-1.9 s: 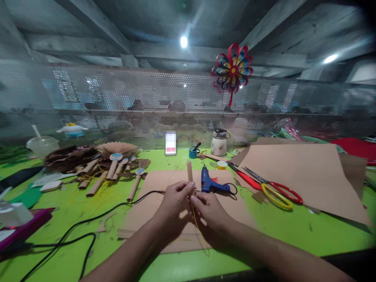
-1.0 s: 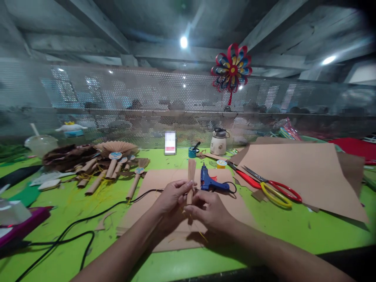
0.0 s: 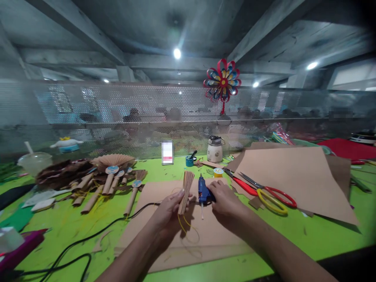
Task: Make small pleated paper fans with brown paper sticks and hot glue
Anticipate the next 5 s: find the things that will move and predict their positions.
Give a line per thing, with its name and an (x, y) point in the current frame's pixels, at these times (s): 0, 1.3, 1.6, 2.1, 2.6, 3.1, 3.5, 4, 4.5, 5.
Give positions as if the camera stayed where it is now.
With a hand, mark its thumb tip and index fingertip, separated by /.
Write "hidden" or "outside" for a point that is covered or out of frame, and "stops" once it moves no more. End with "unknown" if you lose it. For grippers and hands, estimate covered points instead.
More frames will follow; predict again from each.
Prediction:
blue hot glue gun: (203, 191) (206, 175) (207, 176) (207, 176) (208, 175) (209, 175) (209, 176) (210, 175) (209, 178) (210, 174)
right hand: (215, 200)/(208, 193) (206, 182)/(208, 191) (208, 182)/(209, 192) (208, 181)/(211, 192) (209, 181)/(212, 191) (210, 180)/(213, 192) (211, 181)/(214, 193) (211, 180)/(214, 192) (210, 183)/(214, 194) (211, 179)/(214, 189)

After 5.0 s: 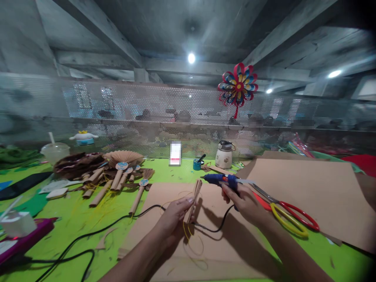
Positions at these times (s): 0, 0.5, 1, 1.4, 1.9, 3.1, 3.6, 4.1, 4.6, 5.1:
blue hot glue gun: (223, 181) (220, 184) (219, 189) (221, 186) (222, 187) (220, 189) (222, 187) (219, 191) (222, 187) (219, 192)
right hand: (223, 186)/(225, 198) (221, 189)/(225, 202) (220, 196)/(224, 208) (222, 191)/(226, 204) (223, 193)/(227, 205) (222, 195)/(228, 205) (223, 194)/(228, 207) (220, 198)/(227, 210) (222, 193)/(228, 208) (221, 198)/(228, 212)

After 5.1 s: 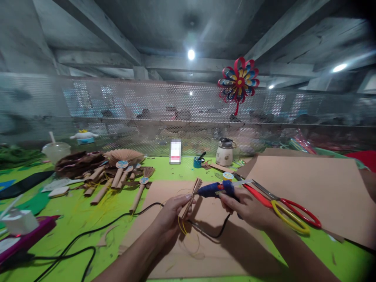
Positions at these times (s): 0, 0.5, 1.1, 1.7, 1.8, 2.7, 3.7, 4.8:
pleated brown paper fan with yellow string: (190, 199) (190, 199) (190, 199) (188, 197) (188, 197) (208, 202) (205, 211) (206, 211)
blue hot glue gun: (219, 190) (218, 189) (224, 181) (218, 189) (217, 189) stops
left hand: (193, 197)/(195, 202) (194, 197)/(196, 202) (193, 197)/(195, 201) (191, 195)/(193, 198) (191, 194)/(193, 197) (211, 212)/(211, 216) (212, 210)/(211, 212) (213, 214)/(206, 223)
right hand: (220, 196)/(228, 210) (219, 196)/(225, 210) (225, 184)/(228, 200) (222, 196)/(220, 192) (223, 198)/(218, 191) (206, 193)/(209, 196) unknown

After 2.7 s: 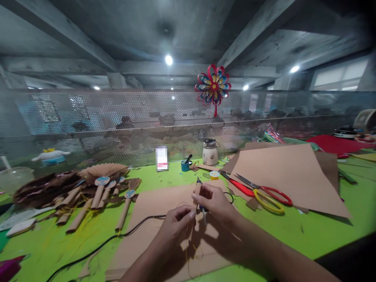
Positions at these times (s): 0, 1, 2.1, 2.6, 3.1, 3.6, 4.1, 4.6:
pleated brown paper fan with yellow string: (195, 204) (193, 213) (194, 213) (193, 213) (195, 212) (198, 210) (195, 206) (196, 210)
left hand: (199, 213)/(200, 216) (199, 211)/(200, 213) (200, 214)/(195, 224) (198, 214)/(199, 217) (200, 215)/(198, 221) (201, 214)/(198, 217) (198, 210)/(195, 220) (200, 213)/(197, 222)

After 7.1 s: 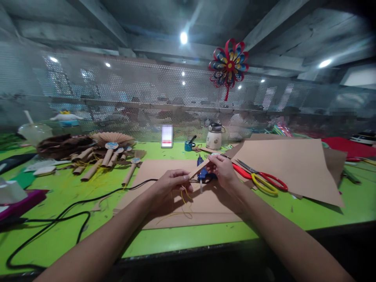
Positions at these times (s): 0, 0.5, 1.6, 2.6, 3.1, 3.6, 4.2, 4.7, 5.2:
pleated brown paper fan with yellow string: (198, 168) (196, 173) (194, 183) (180, 162) (182, 166) (184, 171) (186, 165) (177, 164) (173, 162)
left hand: (191, 177)/(192, 182) (199, 176)/(200, 177) (198, 180)/(204, 181) (185, 165)/(189, 167) unknown
right hand: (207, 156)/(210, 161) (199, 159)/(204, 166) (195, 165)/(199, 171) (178, 188)/(178, 179) unknown

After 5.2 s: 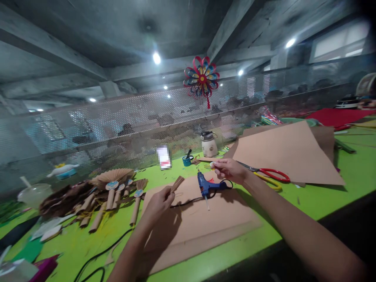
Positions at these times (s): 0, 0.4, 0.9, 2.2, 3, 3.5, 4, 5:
pleated brown paper fan with yellow string: (174, 188) (174, 187) (169, 186) (179, 190) (175, 191) (176, 191) (183, 193) (198, 196)
left hand: (175, 193)/(175, 198) (175, 193)/(175, 197) (171, 192)/(169, 198) (181, 194)/(177, 202) (180, 198)/(176, 201) (177, 196)/(175, 202) unknown
right hand: (212, 164)/(213, 169) (215, 158)/(211, 166) (211, 167)/(209, 171) (220, 158)/(225, 158) (219, 170)/(223, 171) (220, 166)/(222, 171) (221, 158)/(231, 161) (227, 149)/(225, 150)

